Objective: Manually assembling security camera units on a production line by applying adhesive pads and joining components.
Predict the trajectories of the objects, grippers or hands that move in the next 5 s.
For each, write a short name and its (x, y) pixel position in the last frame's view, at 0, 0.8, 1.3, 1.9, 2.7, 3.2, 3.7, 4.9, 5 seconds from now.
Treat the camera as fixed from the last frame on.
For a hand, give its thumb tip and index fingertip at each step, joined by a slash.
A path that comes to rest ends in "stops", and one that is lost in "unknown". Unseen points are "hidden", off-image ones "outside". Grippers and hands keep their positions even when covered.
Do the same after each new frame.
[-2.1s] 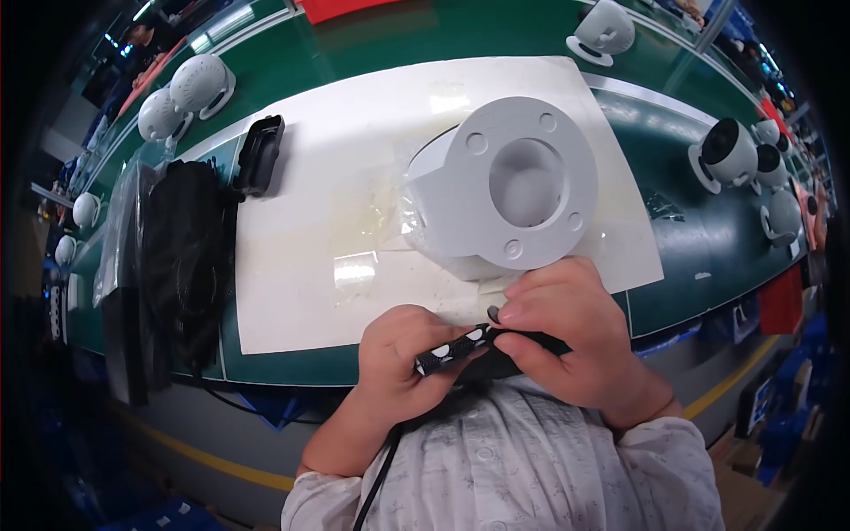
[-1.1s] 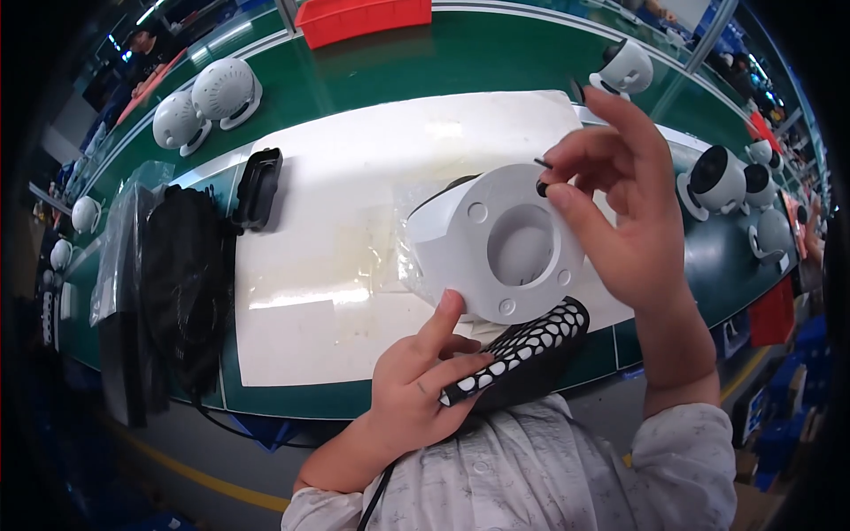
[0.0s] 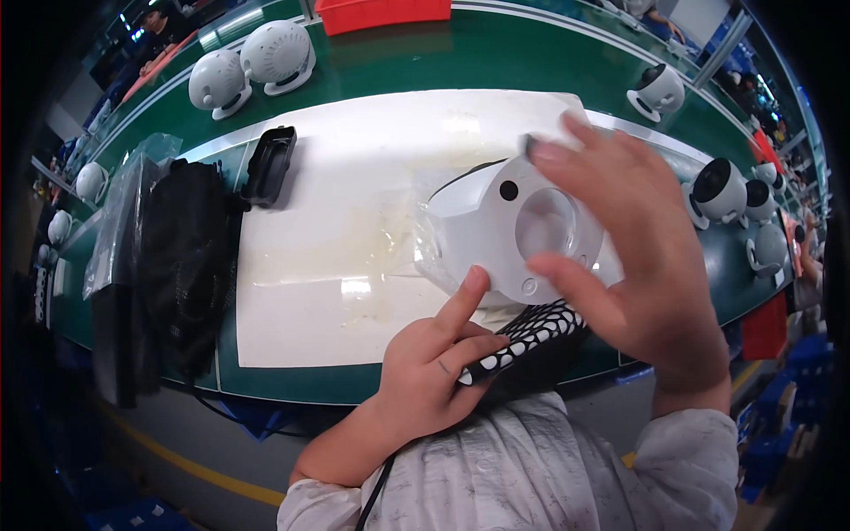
black adhesive pad sheet: (529, 348) (526, 349) (500, 355) (535, 342) (468, 350) (464, 350) (496, 369) (503, 357) (506, 353)
white security camera unit: (511, 228) (511, 228) (511, 228) (511, 228) (566, 52) (671, 93) stops
white security camera unit: (278, 56) (278, 56) (278, 56) (278, 56) (278, 56) (378, 6) (510, 51) (526, 217) (526, 217)
round black adhesive pad: (529, 146) (576, 173) (576, 173) (576, 173) hidden hidden hidden hidden hidden
left hand: (484, 362)/(494, 338) (503, 353)/(490, 336) (502, 352)/(481, 338) (497, 352)/(479, 341) (428, 369)/(412, 353) (429, 367)/(414, 348) (458, 393)/(448, 378) (473, 371)/(452, 361) (476, 371)/(451, 363)
right hand: (570, 246)/(544, 180) (547, 358)/(558, 285) (538, 371)/(543, 377) (607, 291)/(611, 248) (561, 91)/(558, 86) (392, 92)/(407, 61) (583, 85)/(574, 88) (562, 344)/(576, 301) (558, 343)/(582, 312)

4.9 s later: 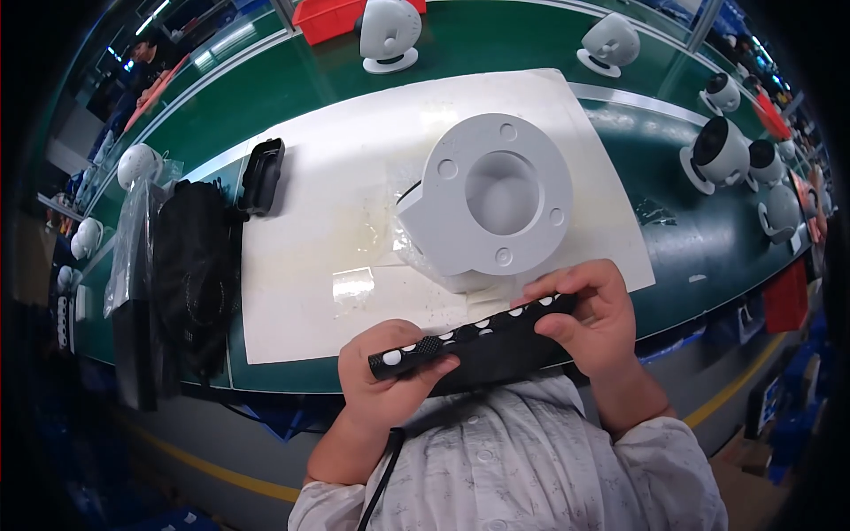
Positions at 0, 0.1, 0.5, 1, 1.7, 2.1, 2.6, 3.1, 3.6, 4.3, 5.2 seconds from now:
black adhesive pad sheet: (481, 345) (484, 340) (488, 351) (519, 331) (525, 324) (521, 332) (526, 322) (523, 322) (515, 330) (508, 334) (504, 337)
white security camera unit: (486, 199) (486, 199) (486, 199) (486, 199) (486, 199) (486, 199) (486, 199) (486, 199) (486, 199) (486, 199) (529, 25)
round black adhesive pad: hidden hidden hidden (526, 128) (482, 161) (466, 177) (462, 172) (462, 172) (462, 172) (462, 172) hidden
round black adhesive pad: hidden hidden hidden (537, 70) (503, 104) (481, 128) (521, 133) (521, 133) (521, 133) (521, 133) hidden
round black adhesive pad: hidden hidden (608, 305) outside (506, 49) (544, 139) (566, 219) (564, 218) (564, 215) hidden hidden
left hand: (453, 360)/(432, 350) (458, 360)/(432, 353) (467, 367)/(443, 356) (486, 350)/(472, 333) (483, 346)/(475, 328) (484, 348)/(478, 327) (486, 345)/(475, 327) (487, 341)/(473, 324) (490, 341)/(473, 322) (485, 343)/(469, 330) (466, 358)/(441, 339)
right hand: (542, 329)/(557, 282) (540, 329)/(562, 294) (528, 336)/(563, 309) (550, 127)/(588, 5) (498, 162)/(505, 26) (504, 209)/(461, 114) (573, 225)/(568, 213) (579, 240)/(577, 212) (543, 331)/(549, 282) (539, 276)/(538, 254) (519, 65)/(514, 56)

